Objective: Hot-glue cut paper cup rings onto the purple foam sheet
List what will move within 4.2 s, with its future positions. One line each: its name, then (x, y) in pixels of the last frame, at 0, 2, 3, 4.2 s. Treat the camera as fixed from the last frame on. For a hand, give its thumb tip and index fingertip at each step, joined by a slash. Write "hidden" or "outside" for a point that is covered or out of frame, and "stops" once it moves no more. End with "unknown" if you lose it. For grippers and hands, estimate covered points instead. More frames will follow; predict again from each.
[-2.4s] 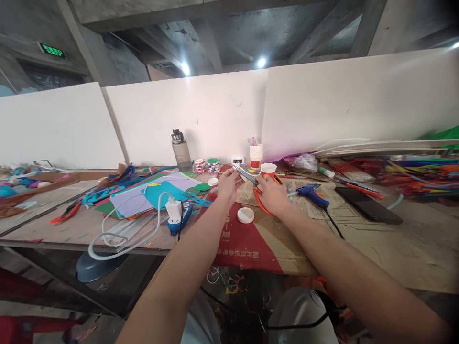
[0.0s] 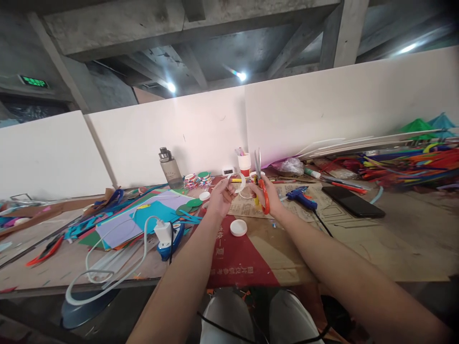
orange-handled scissors: (261, 183) (254, 183) (245, 194) (245, 195)
white paper cup ring: (237, 183) (242, 188) (223, 184) (225, 183)
left hand: (229, 176)/(230, 181) (248, 183)/(244, 186) (227, 177)/(224, 184) (231, 180)/(225, 186)
right hand: (248, 183)/(251, 181) (244, 184)/(246, 189) (236, 201)/(242, 199) (236, 202)/(242, 202)

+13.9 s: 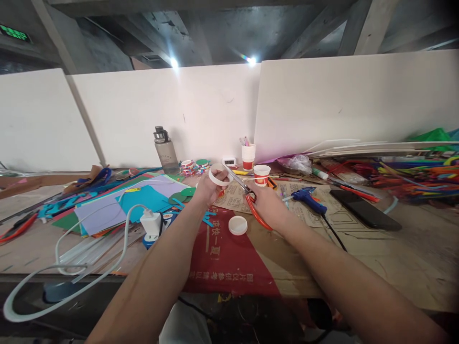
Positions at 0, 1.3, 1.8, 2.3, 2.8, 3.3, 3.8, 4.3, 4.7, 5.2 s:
orange-handled scissors: (250, 195) (250, 194) (249, 195) (249, 195) (249, 194) (249, 195) (253, 194) (255, 187) (259, 182) (259, 183)
white paper cup ring: (219, 175) (218, 176) (219, 178) (218, 176) (220, 177) (219, 176) (221, 174) (231, 181) (232, 182) (242, 185)
left hand: (233, 171)/(225, 178) (231, 169)/(224, 177) (231, 171)/(225, 178) (229, 169)/(225, 176) (232, 172)/(226, 177) (231, 170)/(226, 176) (233, 171)/(227, 176) (232, 179)/(226, 180) (234, 184)/(235, 183) (244, 180)/(240, 183)
right hand: (249, 196)/(242, 189) (251, 195)/(244, 189) (249, 196)/(243, 189) (250, 196)/(243, 187) (250, 196)/(244, 187) (250, 197)/(243, 190) (249, 194)/(246, 194) (245, 185)/(246, 183) (245, 183)/(248, 181) (248, 185)/(251, 182)

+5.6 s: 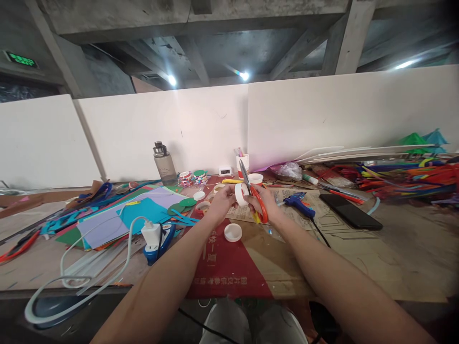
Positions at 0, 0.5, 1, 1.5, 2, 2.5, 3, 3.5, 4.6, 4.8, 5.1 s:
orange-handled scissors: (252, 190) (249, 191) (244, 200) (243, 203) stops
white paper cup ring: (241, 194) (225, 189) (217, 186) (218, 183) (218, 185) (216, 183) (219, 184) (216, 182) (213, 182) stops
left hand: (245, 193)/(241, 192) (232, 183)/(226, 185) (225, 178)/(217, 181) (217, 179)/(213, 177) (219, 179)/(214, 179) (218, 176)/(214, 178) (223, 179)/(217, 181) (224, 181)/(220, 182) (222, 180)/(215, 183) stops
right hand: (241, 197)/(243, 193) (238, 193)/(238, 190) (236, 201)/(238, 202) (234, 205)/(239, 206) (235, 205)/(239, 207) (236, 206)/(239, 208) (236, 205)/(238, 207) (237, 206)/(238, 209) (237, 206)/(237, 209) (237, 206)/(237, 209) (239, 206)/(235, 203)

